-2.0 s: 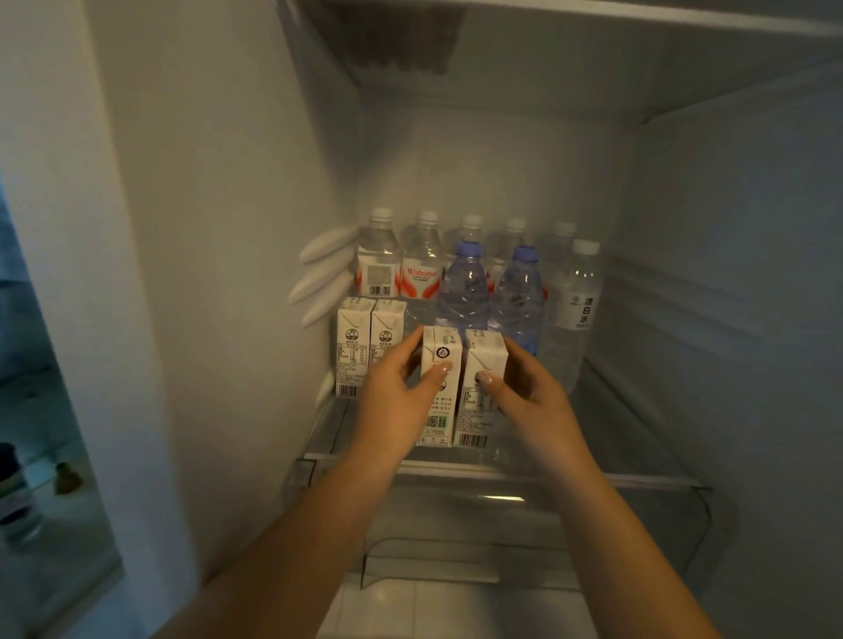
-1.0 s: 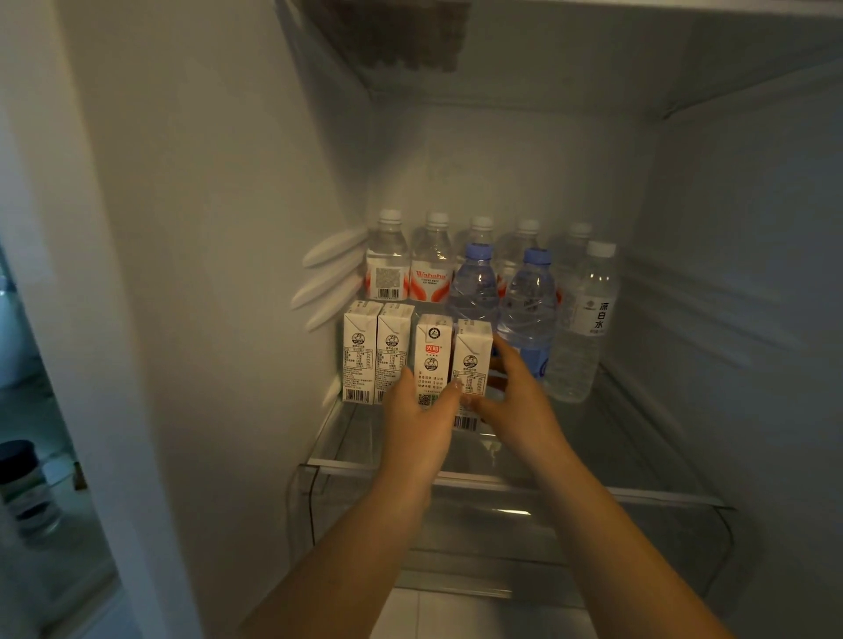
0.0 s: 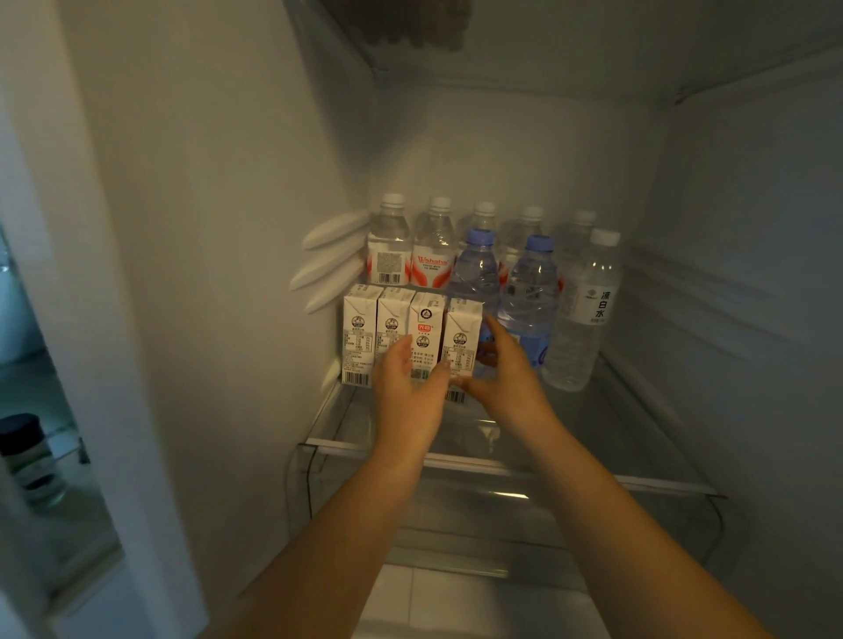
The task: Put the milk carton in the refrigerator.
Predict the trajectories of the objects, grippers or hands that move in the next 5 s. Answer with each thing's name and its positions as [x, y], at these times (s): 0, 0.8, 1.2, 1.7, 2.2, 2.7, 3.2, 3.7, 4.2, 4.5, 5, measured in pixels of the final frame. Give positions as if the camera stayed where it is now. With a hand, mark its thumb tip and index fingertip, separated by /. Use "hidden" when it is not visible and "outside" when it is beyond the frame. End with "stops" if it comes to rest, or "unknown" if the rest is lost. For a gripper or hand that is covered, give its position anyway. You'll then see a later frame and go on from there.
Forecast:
white milk carton: [425, 336] [429, 365] stops
white milk carton: [460, 347] [466, 369] stops
left hand: [444, 359]/[412, 329] outside unknown
right hand: [444, 380]/[471, 315] outside unknown

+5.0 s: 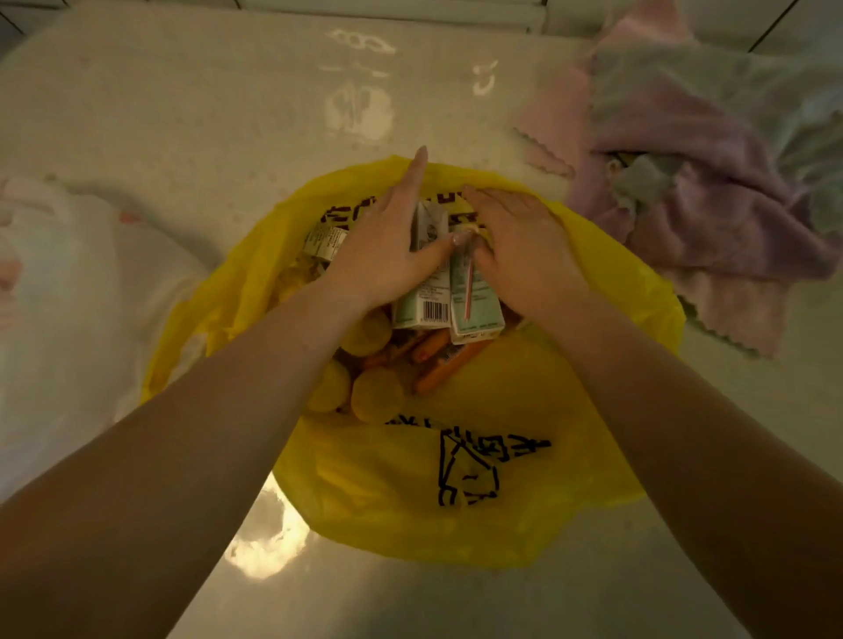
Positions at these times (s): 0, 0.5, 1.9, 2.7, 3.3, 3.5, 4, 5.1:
white milk carton: [427, 270] [430, 265] [204, 420] hidden hidden hidden hidden hidden
white milk carton: [473, 290] [473, 290] [317, 388] hidden hidden hidden hidden hidden
yellow plastic bag: [424, 362] [421, 364] [405, 466] [405, 466] hidden hidden hidden hidden
left hand: [467, 231]/[421, 143] [442, 229]/[414, 180] [189, 449]/[101, 376] unknown
right hand: [474, 231]/[470, 181] [477, 206]/[475, 183] [330, 393]/[306, 281] unknown

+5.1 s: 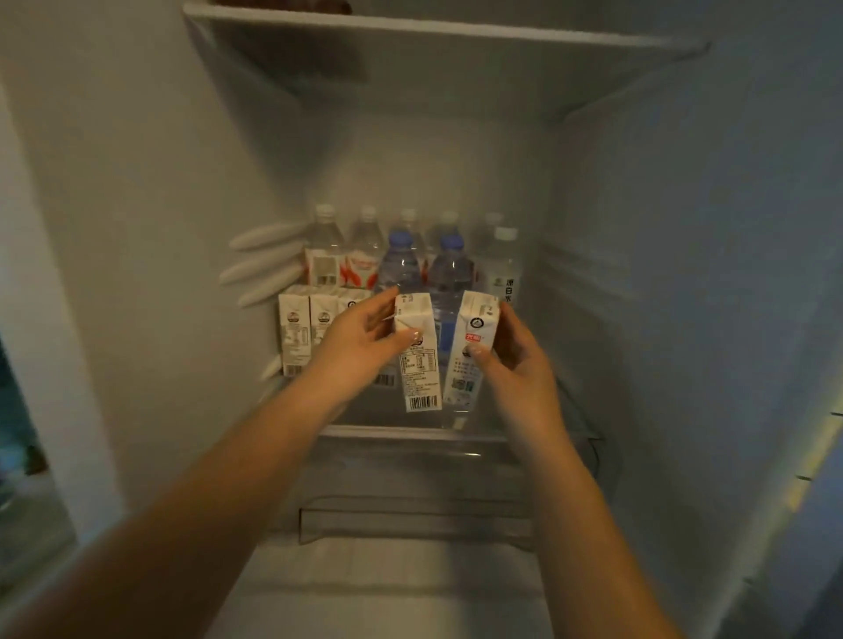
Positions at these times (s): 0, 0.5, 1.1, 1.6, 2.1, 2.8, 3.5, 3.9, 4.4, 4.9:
white milk carton: [419, 352] [433, 359] [431, 357] [417, 342] [415, 338] [395, 369] hidden hidden hidden hidden
white milk carton: [470, 350] [464, 358] [462, 356] [445, 341] [444, 338] [425, 372] hidden hidden hidden hidden
left hand: [417, 336]/[400, 283] [443, 346]/[440, 303] [424, 402]/[432, 313] [406, 386]/[412, 303] [416, 374]/[407, 296] outside/[505, 611] unknown
right hand: [469, 342]/[493, 294] [472, 358]/[481, 315] [458, 391]/[480, 316] [444, 373]/[454, 307] [443, 369]/[475, 308] outside/[577, 617] unknown

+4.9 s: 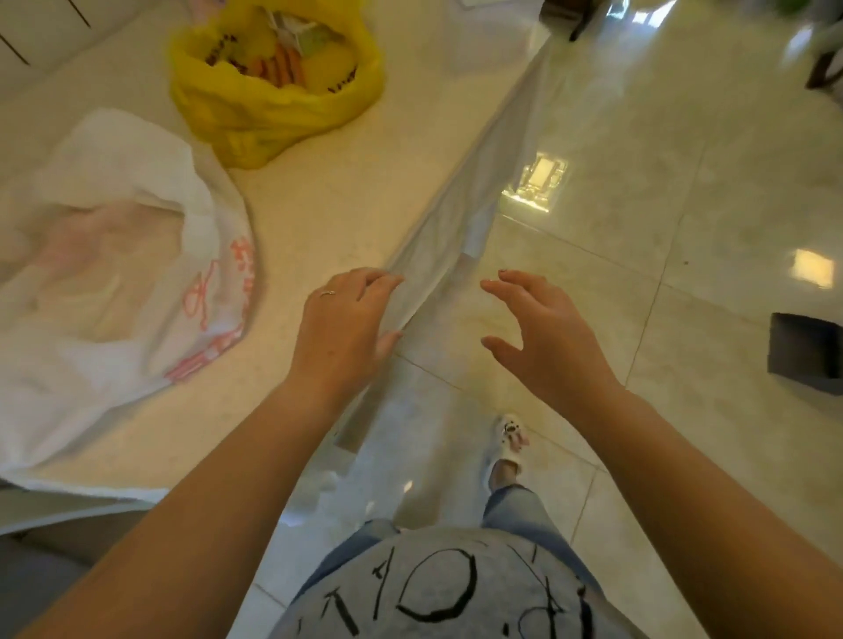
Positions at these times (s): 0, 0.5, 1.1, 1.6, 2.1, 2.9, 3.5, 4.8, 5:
white milk carton: hidden [219, 75] [219, 75] [219, 75] [229, 83] outside outside [316, 9] [319, 4]
white milk carton: [314, 40] [314, 40] [314, 40] [314, 40] [314, 40] [314, 40] [314, 40] outside [327, 2]
yellow plastic bag: [274, 76] [274, 76] [274, 76] [274, 76] [283, 82] [275, 83] [274, 69] [292, 8] [292, 8]
left hand: [395, 334]/[391, 277] [380, 202]/[353, 162] [326, 74]/[297, 37] [279, 53]/[248, 30] [230, 89]/[214, 74] outside [354, 3]/outside [333, 27]/outside [334, 19]/outside
right hand: [485, 341]/[486, 282] [449, 163]/[424, 127] [375, 54]/[352, 25] [324, 34]/[292, 26] [340, 13]/[328, 21] [339, 2]/[328, 8] outside outside outside

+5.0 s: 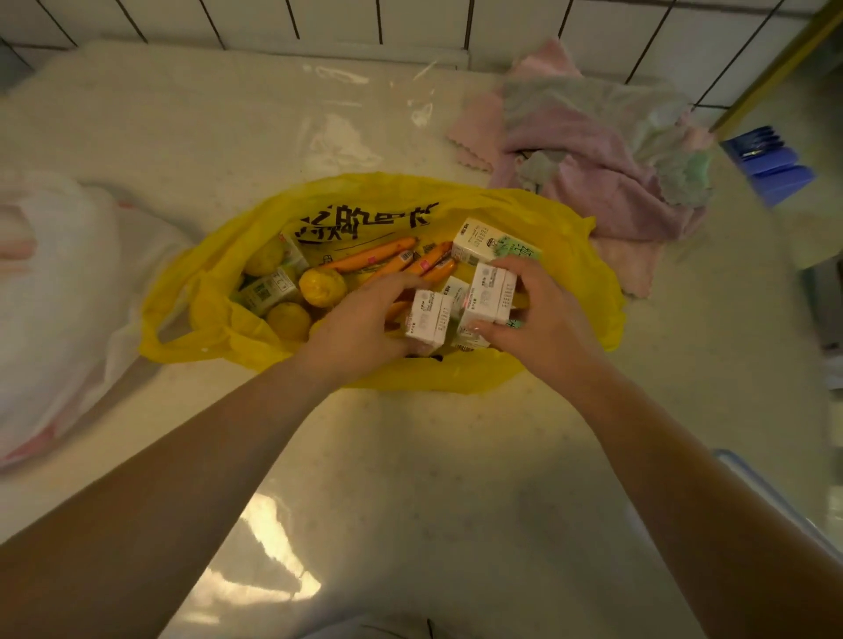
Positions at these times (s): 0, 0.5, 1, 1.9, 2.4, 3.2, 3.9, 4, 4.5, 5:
white milk carton: [428, 320] [130, 425] outside hidden hidden outside outside outside outside outside
white milk carton: [486, 303] [227, 374] outside hidden hidden hidden outside outside outside outside
left hand: [434, 346]/[436, 280] [142, 446]/[68, 377] unknown
right hand: [468, 323]/[486, 262] [206, 420]/[149, 345] outside unknown

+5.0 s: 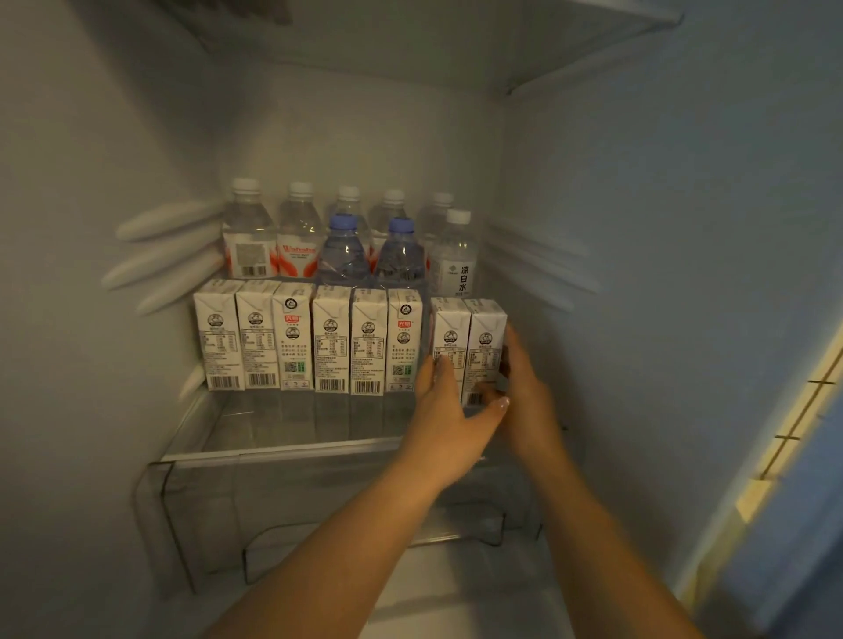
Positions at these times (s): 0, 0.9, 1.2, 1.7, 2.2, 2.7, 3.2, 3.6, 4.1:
white milk carton: [483, 352] [475, 338] [476, 344] [466, 394] hidden hidden hidden hidden hidden
left hand: [504, 395]/[465, 339] [483, 389]/[439, 340] [430, 408]/[415, 358] outside/[337, 596] outside unknown
right hand: [481, 356]/[477, 326] [472, 374]/[470, 316] [472, 374]/[473, 318] outside/[469, 548] unknown

